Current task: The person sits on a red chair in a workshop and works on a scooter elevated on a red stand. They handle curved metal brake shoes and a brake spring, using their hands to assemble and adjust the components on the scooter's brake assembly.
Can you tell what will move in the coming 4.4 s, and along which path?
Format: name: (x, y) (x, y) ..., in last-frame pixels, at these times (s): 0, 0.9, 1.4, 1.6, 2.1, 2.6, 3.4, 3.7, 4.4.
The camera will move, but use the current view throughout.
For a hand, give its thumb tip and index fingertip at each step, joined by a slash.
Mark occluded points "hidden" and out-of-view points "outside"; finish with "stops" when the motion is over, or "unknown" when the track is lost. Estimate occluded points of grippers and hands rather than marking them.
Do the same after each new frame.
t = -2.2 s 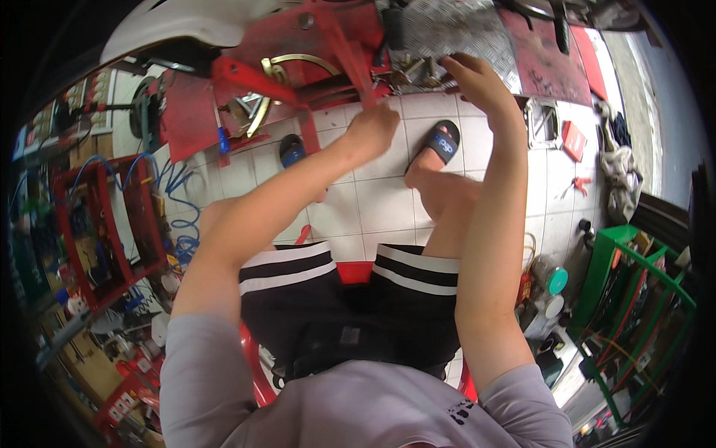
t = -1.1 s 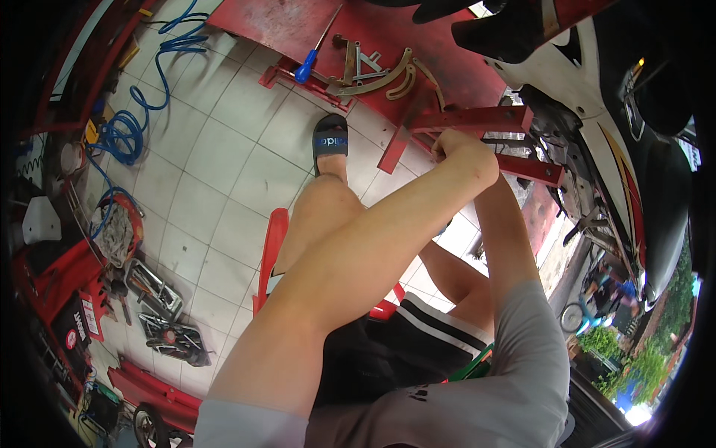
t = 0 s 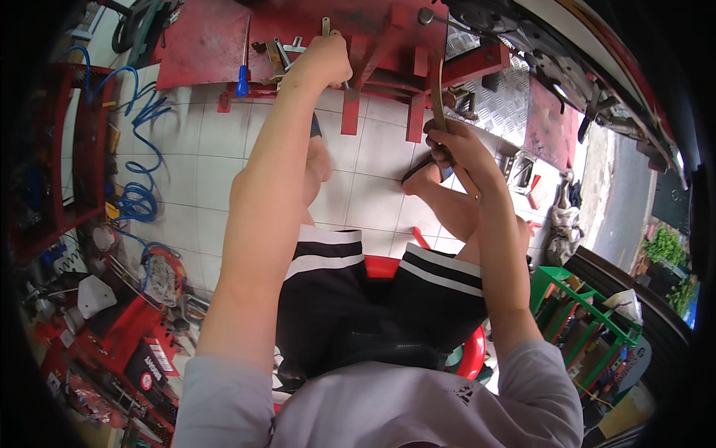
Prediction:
long curved brass-colored bar: (443, 129) (425, 111) (420, 104) (409, 114) (411, 172) (379, 128) (370, 130) (364, 137) (369, 134)
small steel bolt: (346, 85) (381, 99) hidden hidden hidden (380, 67) hidden hidden hidden
left hand: (341, 73)/(336, 74) (377, 95)/(374, 92) (382, 99)/(372, 91) (375, 109)/(370, 102) (347, 62)/(350, 57) (372, 64)/(370, 50) (359, 79)/(368, 77) (352, 77)/(356, 75) (362, 76)/(354, 74)
right hand: (431, 124)/(427, 129) (448, 126)/(449, 131) (443, 126)/(447, 109) (429, 134)/(426, 93) (402, 114)/(397, 75) (383, 92)/(385, 64) (372, 93)/(374, 67) (364, 98)/(370, 69) (360, 104)/(375, 70)

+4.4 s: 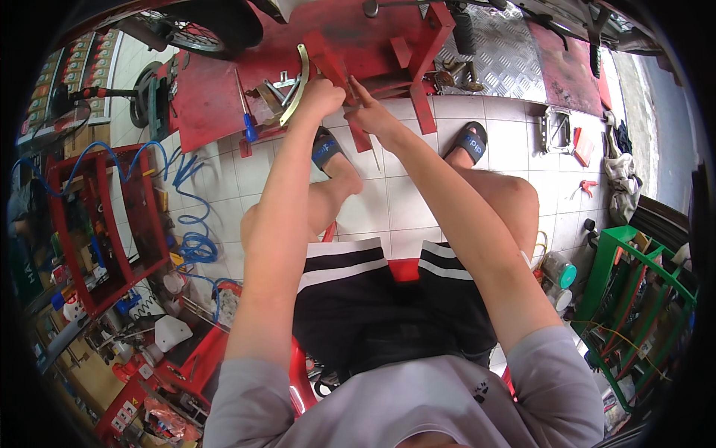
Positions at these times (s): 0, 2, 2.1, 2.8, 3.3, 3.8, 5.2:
long curved brass-colored bar: (371, 140) (353, 131) (351, 127) (365, 122) (361, 127) (360, 129) (365, 125)
left hand: (340, 89)/(336, 89) (338, 101)/(347, 93) (328, 103)/(335, 93) (332, 88)/(333, 85) (335, 85)/(330, 81) (338, 79)/(331, 81) (323, 43)/(325, 58)
right hand: (347, 116)/(354, 77) (349, 94)/(354, 102) (338, 94)/(343, 102) (367, 71)/(358, 71) (366, 66)/(362, 67) (365, 67)/(361, 66) (375, 62)/(370, 57)

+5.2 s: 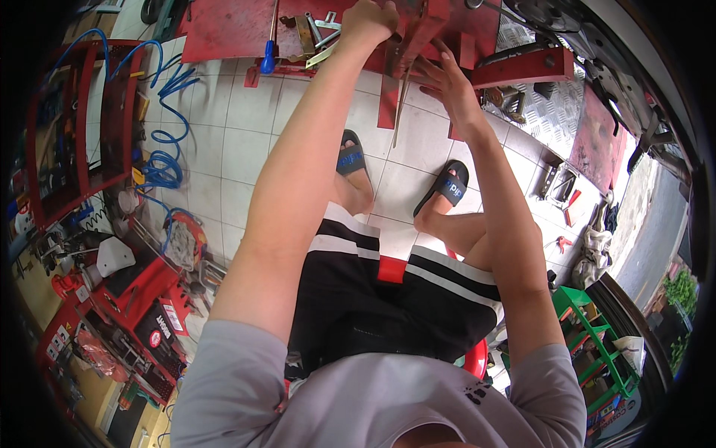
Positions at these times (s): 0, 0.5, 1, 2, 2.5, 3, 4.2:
left hand: (385, 2)/(376, 18) outside/(384, 16) (380, 50)/(381, 49) (377, 48)/(377, 44) (384, 51)/(387, 45) (381, 54)/(381, 52) (366, 46)/(354, 40)
right hand: (446, 51)/(433, 40) (457, 56)/(443, 44) (439, 50)/(426, 38) (412, 67)/(412, 55) (401, 91)/(411, 57) (403, 87)/(411, 61) (429, 122)/(421, 118)

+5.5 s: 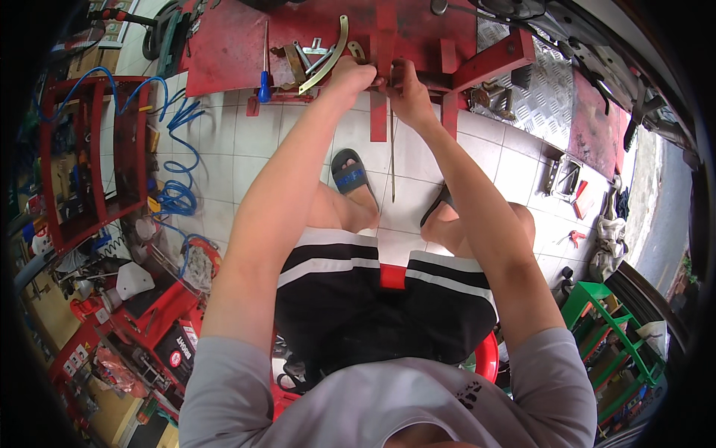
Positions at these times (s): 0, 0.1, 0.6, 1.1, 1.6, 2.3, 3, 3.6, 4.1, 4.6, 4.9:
long curved brass-colored bar: (393, 137) (396, 142) (400, 141) (397, 140) (399, 144) (397, 142) (397, 141) (400, 142) (401, 142) (444, 141) (442, 167)
small steel bolt: (383, 78) (384, 77) hidden hidden hidden hidden hidden hidden hidden (412, 60) (366, 114)
left hand: (376, 69)/(383, 70) (377, 69)/(382, 68) (373, 56)/(382, 65) (366, 49)/(378, 62) (372, 59)/(383, 61) (374, 63)/(377, 68) (372, 58)/(378, 66) (370, 63)/(373, 69) (374, 67)/(374, 70) (360, 62)/(365, 68) (376, 90)/(375, 104)
right hand: (383, 82)/(391, 63) (386, 80)/(394, 65) (389, 78)/(391, 72) (387, 78)/(390, 71) (387, 80)/(390, 70) (388, 79)/(391, 72) (387, 79)/(391, 68) (389, 79)/(393, 67) (390, 80)/(393, 67) (418, 73)/(420, 66) (387, 119)/(381, 111)

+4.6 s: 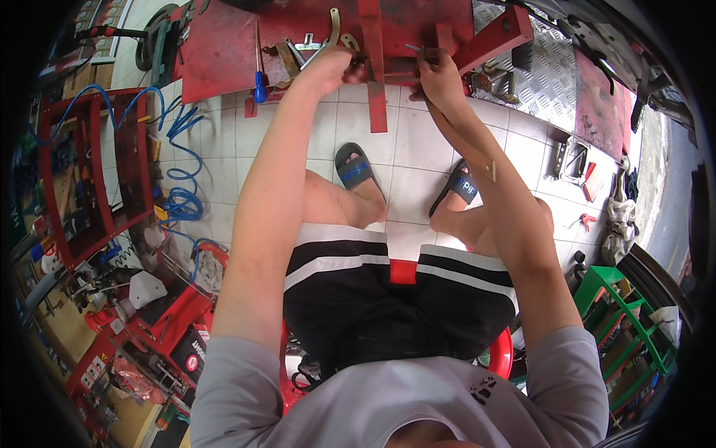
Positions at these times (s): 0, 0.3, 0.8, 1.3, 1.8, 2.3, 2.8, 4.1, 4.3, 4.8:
long curved brass-colored bar: (451, 130) (450, 158) (439, 161) (448, 161) (438, 178) (394, 91) (423, 137) (425, 96) stops
short curved slotted bracket: (350, 43) (350, 43) (350, 43) (350, 43) (350, 43) hidden hidden hidden hidden (476, 93)
small steel bolt: (413, 48) (368, 106) (372, 104) (376, 107) (345, 84) hidden hidden hidden hidden (426, 63)
left hand: (359, 53)/(365, 59) (377, 80)/(377, 95) (383, 84)/(384, 101) (383, 98)/(383, 105) (348, 76)/(356, 79) (354, 72)/(347, 63) (351, 52)/(347, 58) (379, 135)/(365, 143) (430, 139)/(409, 138) (429, 71)/(436, 67)
right hand: (420, 61)/(421, 54) (390, 111)/(384, 103) (385, 113)/(386, 101) (386, 113)/(388, 108) (390, 131)/(385, 120) (409, 106)/(409, 98) (444, 103)/(440, 101) (363, 115)/(357, 123) (403, 110)/(399, 100) (456, 65)/(444, 56)

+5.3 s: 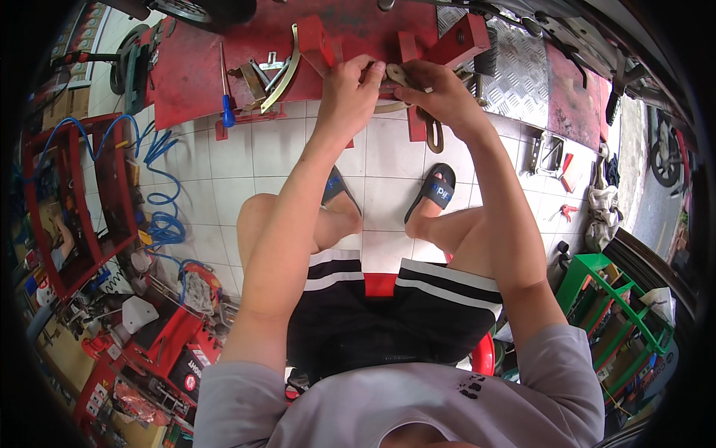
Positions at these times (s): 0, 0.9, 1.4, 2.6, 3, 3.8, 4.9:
short curved slotted bracket: (425, 112) (410, 110) (397, 102) (401, 98) (416, 118) (420, 117) (361, 106)
small steel bolt: (376, 69) (390, 73) (391, 82) (372, 52) (406, 55) (410, 69) (350, 75)
left hand: (382, 64)/(382, 72) (395, 76)/(390, 74) (396, 90)/(393, 83) (372, 55)/(384, 56) (404, 59)/(413, 59) (405, 73)/(409, 59) (299, 101)/(305, 96)
right hand: (397, 91)/(396, 78) (409, 83)/(401, 74) (405, 81)/(396, 64) (414, 113)/(407, 85) (411, 93)/(406, 70) (418, 70)/(404, 74) (361, 71)/(354, 74)

